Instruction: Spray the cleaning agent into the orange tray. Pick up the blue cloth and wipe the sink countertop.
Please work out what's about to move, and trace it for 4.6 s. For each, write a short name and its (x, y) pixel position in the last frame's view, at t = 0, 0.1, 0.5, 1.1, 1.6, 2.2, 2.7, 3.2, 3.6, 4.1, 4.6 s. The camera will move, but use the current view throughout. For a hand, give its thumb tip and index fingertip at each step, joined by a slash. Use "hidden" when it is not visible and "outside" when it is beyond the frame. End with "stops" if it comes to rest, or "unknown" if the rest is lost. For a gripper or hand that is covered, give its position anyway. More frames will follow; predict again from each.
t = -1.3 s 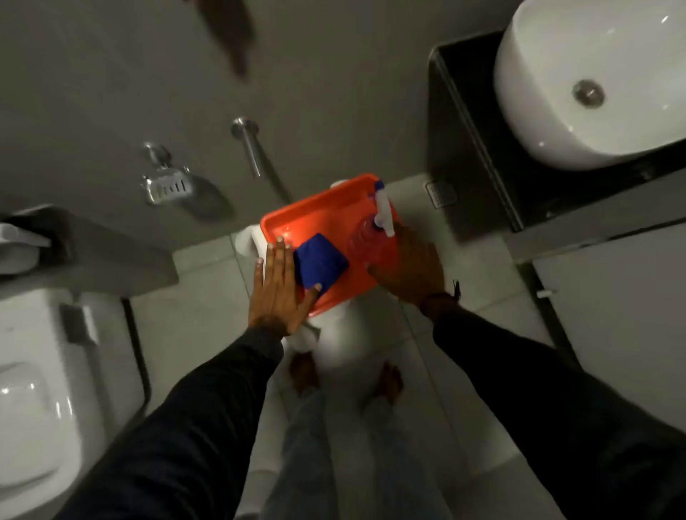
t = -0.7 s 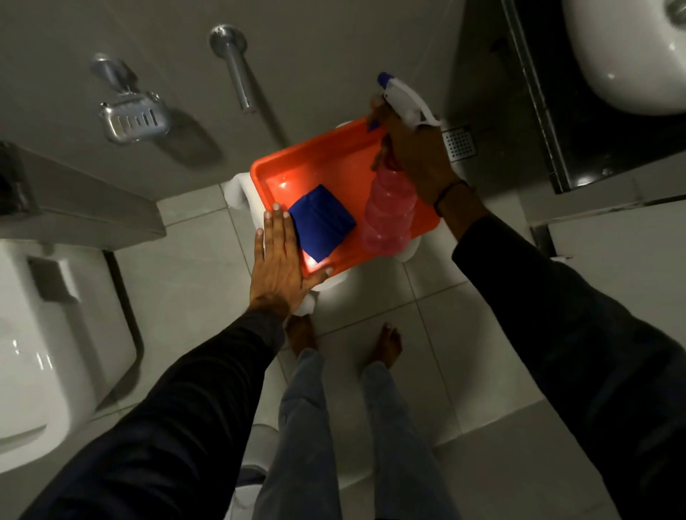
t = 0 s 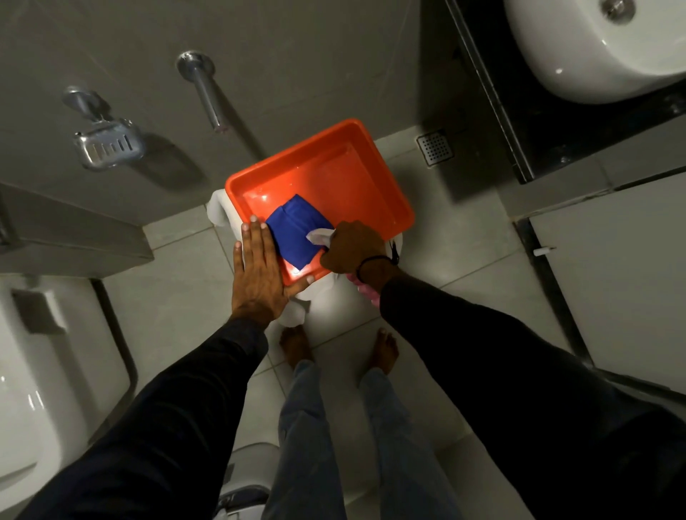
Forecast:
pink spray bottle: (359, 277) (361, 276) (375, 194) (366, 196) stops
blue cloth: (297, 229) (297, 229) (297, 229) (297, 229) (301, 227) (441, 290) (597, 192) (581, 150) (567, 146) outside outside
left hand: (313, 276)/(264, 229) (314, 278)/(264, 229) (313, 276)/(262, 228) (301, 257)/(262, 216) (286, 232)/(283, 213) (431, 289)/(425, 276) (586, 177)/(566, 169) (559, 138)/(537, 128) (575, 31)/(547, 2) (625, 34)/outside (615, 35)/outside
right hand: (325, 255)/(336, 246) (329, 253)/(340, 245) (360, 134)/(366, 141) (343, 206)/(372, 203) (304, 234)/(322, 231) (457, 284)/(477, 278) (604, 199)/(612, 194) (584, 171)/(606, 134) (567, 201)/(555, 153) outside/(674, 101) outside

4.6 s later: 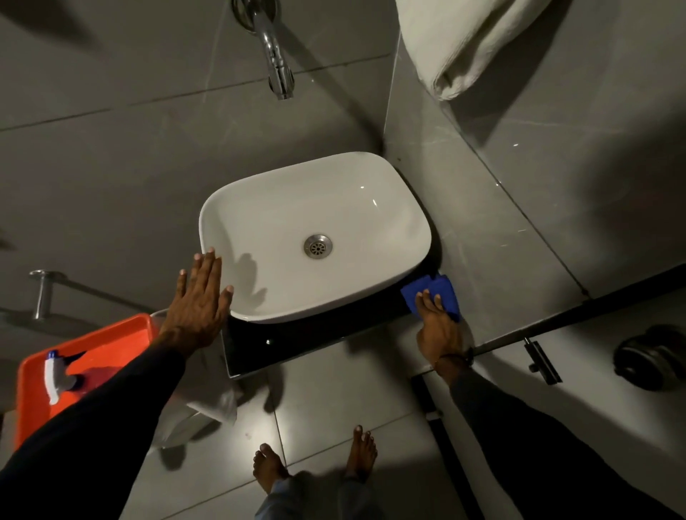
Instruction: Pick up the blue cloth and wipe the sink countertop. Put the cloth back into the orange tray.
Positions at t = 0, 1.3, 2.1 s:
blue cloth: (431, 297) (34, 489) (59, 407)
left hand: (227, 290)/(214, 260) (11, 485)/(44, 474) (40, 401)/(59, 386)
right hand: (424, 329)/(417, 292) (41, 478)/(58, 472) (53, 428)/(70, 423)

